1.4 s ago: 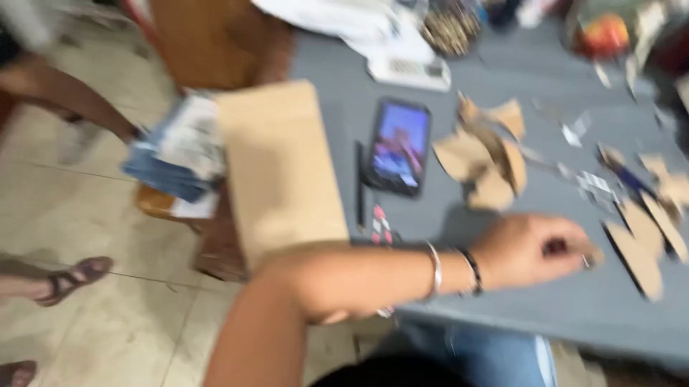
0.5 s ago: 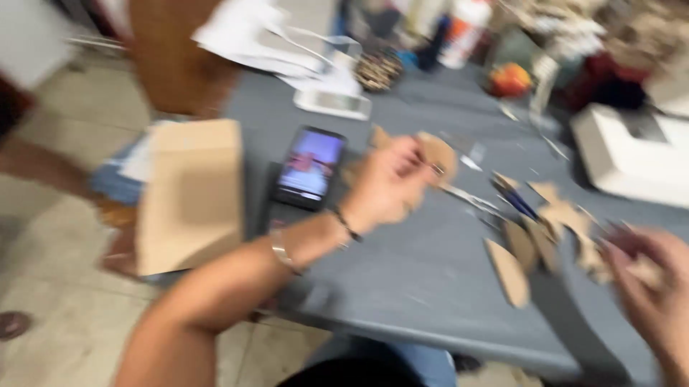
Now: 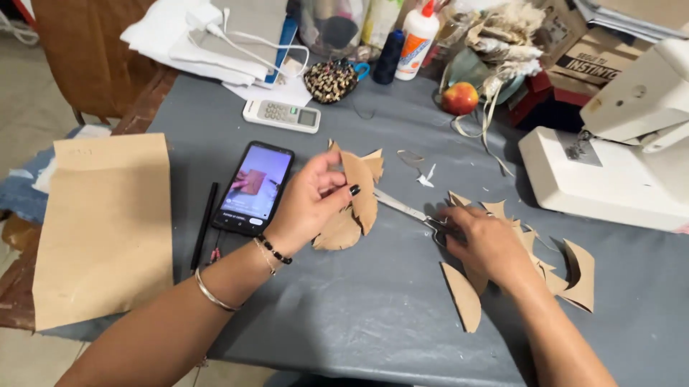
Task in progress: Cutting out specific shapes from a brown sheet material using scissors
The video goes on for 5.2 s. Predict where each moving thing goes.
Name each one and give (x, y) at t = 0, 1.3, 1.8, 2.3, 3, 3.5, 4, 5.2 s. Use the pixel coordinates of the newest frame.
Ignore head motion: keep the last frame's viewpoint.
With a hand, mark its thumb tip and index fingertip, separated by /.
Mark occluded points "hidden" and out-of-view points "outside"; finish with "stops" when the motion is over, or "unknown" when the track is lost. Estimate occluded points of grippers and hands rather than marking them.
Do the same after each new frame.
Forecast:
folded brown paper leaf: (362, 191) (372, 184) (373, 186) (373, 187) (375, 190) (374, 188) (376, 186) (365, 190)
silver metal scissors: (422, 217) (383, 248) (380, 246) (380, 248) (379, 247) (382, 248) (385, 248) (378, 256)
left hand: (354, 189)/(346, 157) (364, 202)/(382, 184) (366, 201)/(381, 179) (366, 202)/(383, 181) (364, 203)/(382, 183) (363, 196)/(379, 177) (363, 193)/(382, 176) (355, 183)/(364, 152)
right hand: (448, 240)/(445, 211) (391, 279)/(385, 273) (388, 276)/(381, 270) (388, 277)/(382, 272) (387, 276)/(384, 272) (384, 275)/(390, 276) (384, 275)/(393, 278) (389, 290)/(385, 286)

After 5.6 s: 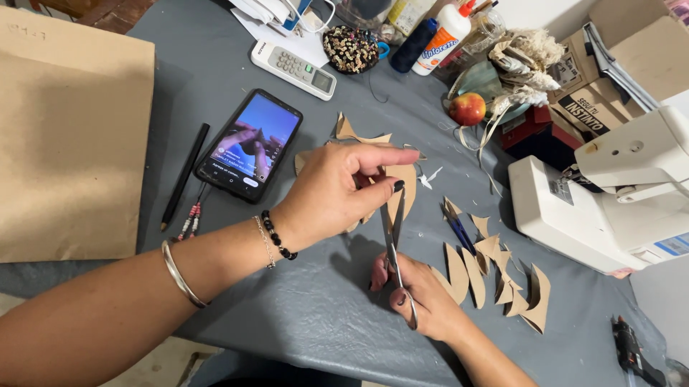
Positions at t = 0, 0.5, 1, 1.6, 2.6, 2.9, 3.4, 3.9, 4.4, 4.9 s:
left hand: (390, 182)/(418, 158) (389, 185)/(420, 159) (388, 182)/(422, 158) (389, 179)/(418, 154) (388, 186)/(424, 164) (387, 184)/(425, 165) (389, 177)/(418, 151) (389, 188)/(423, 163) (388, 190)/(425, 169) (389, 187)/(428, 171)

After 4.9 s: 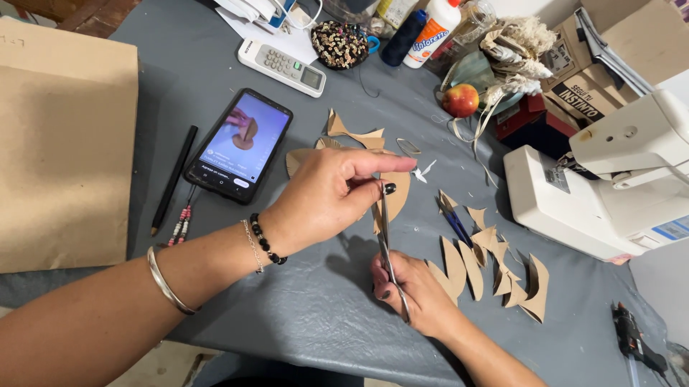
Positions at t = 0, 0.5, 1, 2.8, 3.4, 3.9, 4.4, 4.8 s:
folded brown paper leaf: (394, 193) (390, 185) (394, 196) (396, 239) (415, 223) (417, 175) (416, 182) (418, 186)
silver metal scissors: (385, 247) (388, 256) (388, 254) hidden (476, 217) (397, 246) stops
left hand: (376, 184)/(415, 166) (377, 177)/(407, 152) (378, 188)/(414, 167) (390, 233)/(427, 189) (392, 235)/(395, 234) (388, 197)/(378, 204) (390, 207)/(382, 214) (390, 208)/(381, 217)

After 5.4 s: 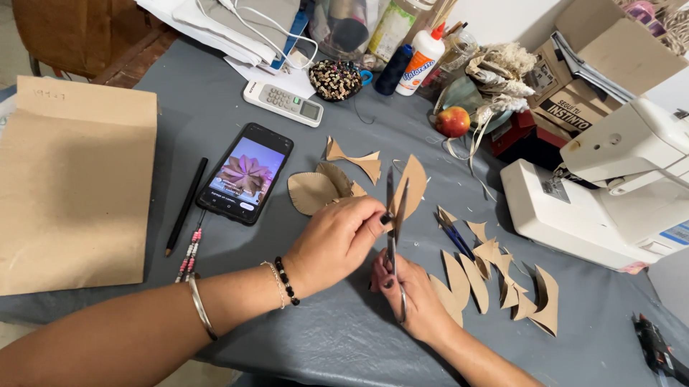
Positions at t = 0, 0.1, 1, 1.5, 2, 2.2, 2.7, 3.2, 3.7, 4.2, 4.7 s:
folded brown paper leaf: (408, 191) (414, 191) (419, 197) (420, 198) (416, 191) (413, 191) (414, 188) (417, 199) (417, 197) (413, 190) (421, 199)
left hand: (383, 218)/(377, 228) (386, 227)/(380, 234) (386, 230)/(377, 242) (386, 227)/(376, 238) (390, 222)/(382, 236) (385, 223)/(377, 235) (389, 217)/(383, 231) (387, 227)/(377, 240) (387, 227)/(368, 240) (386, 219)/(379, 233) (387, 226)/(374, 239)
right hand: (388, 277)/(379, 284) (392, 276)/(380, 284) (405, 284)/(380, 285) (393, 278)/(386, 287) (404, 287)/(391, 291) (404, 289)/(386, 290) (409, 287)/(391, 290) (401, 285)/(387, 287) (397, 281)/(392, 289) (409, 284)/(392, 290) (402, 284)/(393, 285)

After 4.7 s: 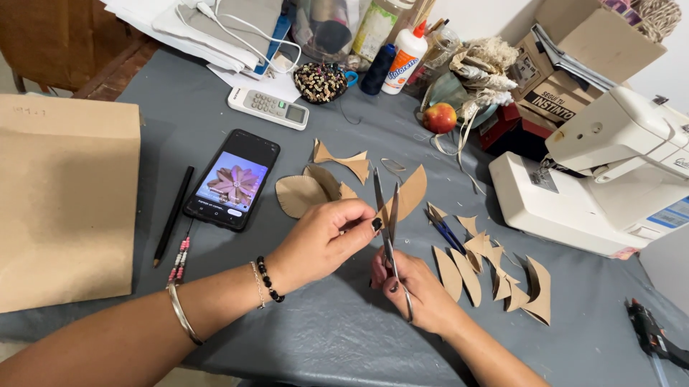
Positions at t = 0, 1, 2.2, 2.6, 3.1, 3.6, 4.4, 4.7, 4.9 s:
folded brown paper leaf: (405, 197) (399, 197) (397, 197) (401, 202) (395, 188) (403, 227) (395, 213) (386, 192) (395, 204)
silver metal scissors: (389, 247) (390, 248) (390, 247) (390, 247) (389, 247) (449, 218) (414, 233) (388, 260) (380, 250)
left hand: (372, 226)/(360, 239) (371, 222)/(353, 237) (369, 221)/(351, 237) (372, 224)/(346, 237) (371, 214)/(363, 232) (376, 238)/(372, 249) (369, 231)/(367, 236) (363, 217)/(357, 231) (367, 224)/(361, 238)
right hand: (389, 282)/(382, 283) (393, 279)/(387, 288) (395, 279)/(386, 285) (389, 279)/(386, 284) (397, 279)/(378, 282) (404, 241)/(403, 244) (397, 263)/(397, 273) (387, 288)/(367, 271) (378, 284)/(364, 281)

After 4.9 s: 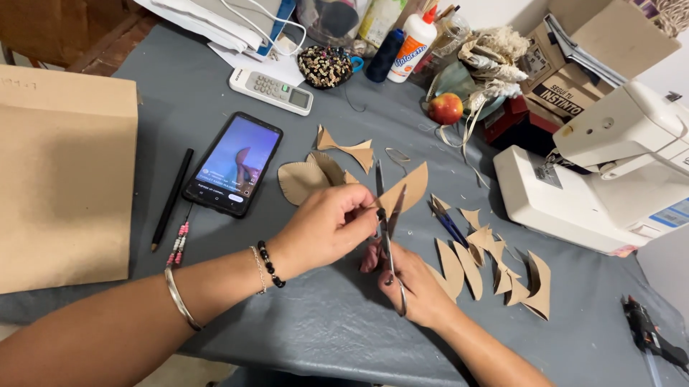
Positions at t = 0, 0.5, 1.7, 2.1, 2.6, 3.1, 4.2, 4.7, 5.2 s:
right hand: (385, 273)/(368, 270) (388, 272)/(370, 269) (394, 273)/(375, 275) (387, 268)/(383, 276) (398, 269)/(380, 276) (391, 266)/(384, 275) (394, 268)/(384, 272) (390, 266)/(387, 274) (398, 273)/(388, 277)

